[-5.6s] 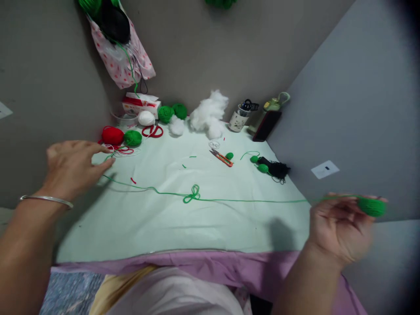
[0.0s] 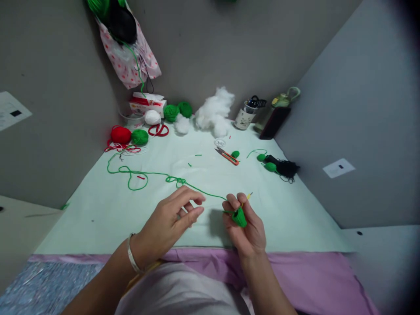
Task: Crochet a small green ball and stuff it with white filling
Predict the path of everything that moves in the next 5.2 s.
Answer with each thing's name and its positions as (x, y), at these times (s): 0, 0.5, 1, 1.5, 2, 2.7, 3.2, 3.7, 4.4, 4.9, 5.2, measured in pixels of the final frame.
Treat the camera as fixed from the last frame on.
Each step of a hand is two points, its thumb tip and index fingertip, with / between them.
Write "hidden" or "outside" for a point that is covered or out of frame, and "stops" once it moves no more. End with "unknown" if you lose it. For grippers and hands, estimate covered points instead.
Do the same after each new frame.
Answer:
small green crochet piece: (240, 218) (245, 223) (221, 236) (232, 226) (225, 215) (209, 211) (219, 195) (224, 197) (215, 210) (211, 209) (212, 211)
yellow-handled crochet hook: (246, 199) (256, 199) (259, 211) (267, 206) (256, 200) (249, 203) (263, 209) (253, 187) (252, 206) (248, 206) (248, 211)
left hand: (197, 206)/(203, 210) (208, 217)/(197, 238) (235, 273)/(240, 273) (196, 182)/(219, 198) (201, 191)/(201, 207) (239, 247)/(240, 231) (246, 265)/(240, 229) (173, 195)/(180, 173) (211, 213)/(214, 184) (213, 205)/(211, 187) (211, 205)/(202, 176)
right hand: (243, 200)/(241, 204) (252, 202)/(249, 208) (245, 215)/(237, 220) (253, 205)/(242, 211) (243, 197)/(234, 201) (229, 194)/(220, 197) (232, 190)/(224, 188) (240, 180)/(233, 182) (233, 200)/(225, 201) (226, 201)/(220, 201) (223, 205)/(218, 203)

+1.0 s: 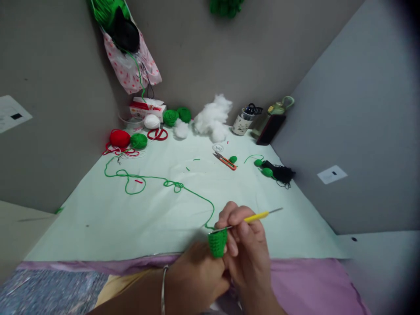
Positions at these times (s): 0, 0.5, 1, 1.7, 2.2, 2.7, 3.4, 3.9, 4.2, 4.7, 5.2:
small green crochet piece: (218, 242) (229, 232) (222, 221) (206, 217) (216, 201) (221, 203) (213, 216) (209, 215) (209, 217) (206, 215) (201, 211)
yellow-handled crochet hook: (255, 217) (263, 212) (253, 206) (246, 209) (259, 215) (249, 193) (248, 212) (244, 212) (244, 217) (244, 230) (254, 212)
left hand: (232, 281)/(237, 282) (194, 188)/(216, 204) (199, 197)/(198, 213) (236, 254)/(237, 237) (243, 272)/(237, 236) (171, 201)/(178, 179) (209, 220)/(212, 189) (211, 211)/(208, 192) (209, 211)/(200, 181) (207, 204)/(208, 190) (206, 202)/(209, 190)
right hand: (241, 221)/(233, 226) (249, 211)/(239, 217) (240, 203)/(231, 207) (226, 200)/(217, 203) (229, 196)/(221, 194) (237, 186)/(230, 189) (230, 206)/(223, 207) (223, 207)/(218, 207) (220, 211)/(215, 209) (220, 214)/(212, 208) (230, 205)/(223, 207)

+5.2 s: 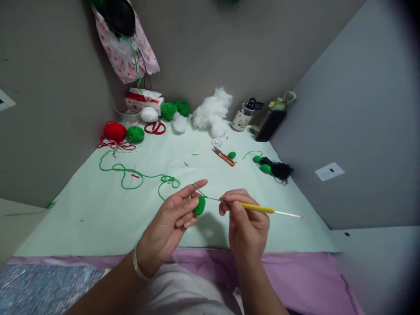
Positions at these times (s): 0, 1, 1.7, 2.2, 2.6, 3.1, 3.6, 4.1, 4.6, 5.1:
small green crochet piece: (199, 206) (199, 208) (201, 211) (198, 209) (203, 212) (205, 212) (200, 211) (201, 211) (198, 207) (205, 215)
yellow-handled crochet hook: (255, 207) (250, 202) (235, 251) (256, 212) (235, 246) (247, 203) (254, 213) (257, 216) (254, 220) (245, 202)
left hand: (205, 197)/(208, 184) (205, 206)/(206, 190) (203, 212)/(210, 196) (204, 204)/(202, 182) (210, 204)/(211, 187) (206, 204)/(211, 192) (202, 209)/(208, 195) (205, 204)/(206, 187) (205, 203)/(209, 191) (205, 207)/(212, 197)
right hand: (230, 200)/(223, 202) (232, 198)/(221, 203) (213, 220)/(202, 213) (234, 207)/(224, 210) (216, 218)/(207, 210) (230, 200)/(222, 203) (228, 209)/(219, 212) (232, 210)/(221, 210) (225, 212)/(218, 207) (231, 199)/(224, 204)

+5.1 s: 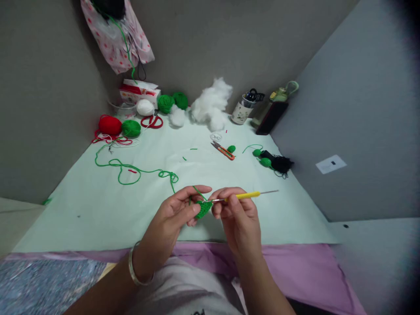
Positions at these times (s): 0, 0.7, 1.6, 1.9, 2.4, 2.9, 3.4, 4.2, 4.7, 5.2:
small green crochet piece: (203, 209) (198, 207) (200, 209) (200, 207) (198, 205) (200, 207) (199, 207) (197, 207) (204, 216) (196, 225)
yellow-handled crochet hook: (245, 196) (252, 220) (247, 204) (245, 201) (251, 207) (248, 207) (253, 210) (234, 258) (247, 209) (245, 198)
left hand: (204, 201)/(210, 191) (199, 208)/(208, 194) (206, 206)/(210, 189) (206, 206)/(209, 188) (205, 206)/(207, 187) (206, 208)/(202, 179) (206, 208)/(203, 181) (201, 209)/(204, 184) (206, 208)/(210, 185) (204, 215)/(217, 192)
right hand: (231, 193)/(222, 198) (223, 212)/(212, 214) (223, 199)/(212, 199) (224, 197)/(214, 199) (228, 201)/(217, 202) (226, 199)/(216, 202) (230, 207)/(220, 209) (207, 223)/(195, 217) (224, 205)/(216, 207) (231, 197)/(222, 204)

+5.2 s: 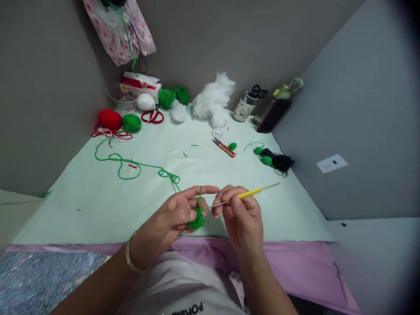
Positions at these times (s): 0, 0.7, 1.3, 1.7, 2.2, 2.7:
small green crochet piece: (197, 220) (208, 207) (201, 205) (205, 210) (200, 203) (199, 207)
yellow-handled crochet hook: (247, 194) (251, 203) (255, 203) (224, 262) (234, 238) (236, 192)
left hand: (205, 211)/(218, 188) (211, 206)/(206, 177) (204, 204)/(204, 180) (212, 214)/(204, 178) (210, 202)/(204, 176) (204, 193)/(200, 197)
right hand: (232, 194)/(223, 200) (228, 199)/(220, 200) (233, 200)/(222, 204) (206, 221)/(199, 218) (208, 214)/(202, 203) (213, 192)/(206, 195)

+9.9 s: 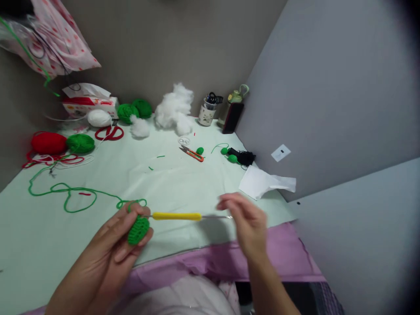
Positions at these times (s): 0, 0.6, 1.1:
small green crochet piece: (134, 229) (173, 222) (184, 225)
yellow-handled crochet hook: (164, 212) (205, 211) (211, 209)
right hand: (232, 203)/(225, 196) (187, 208)/(176, 208) (190, 213)/(185, 209)

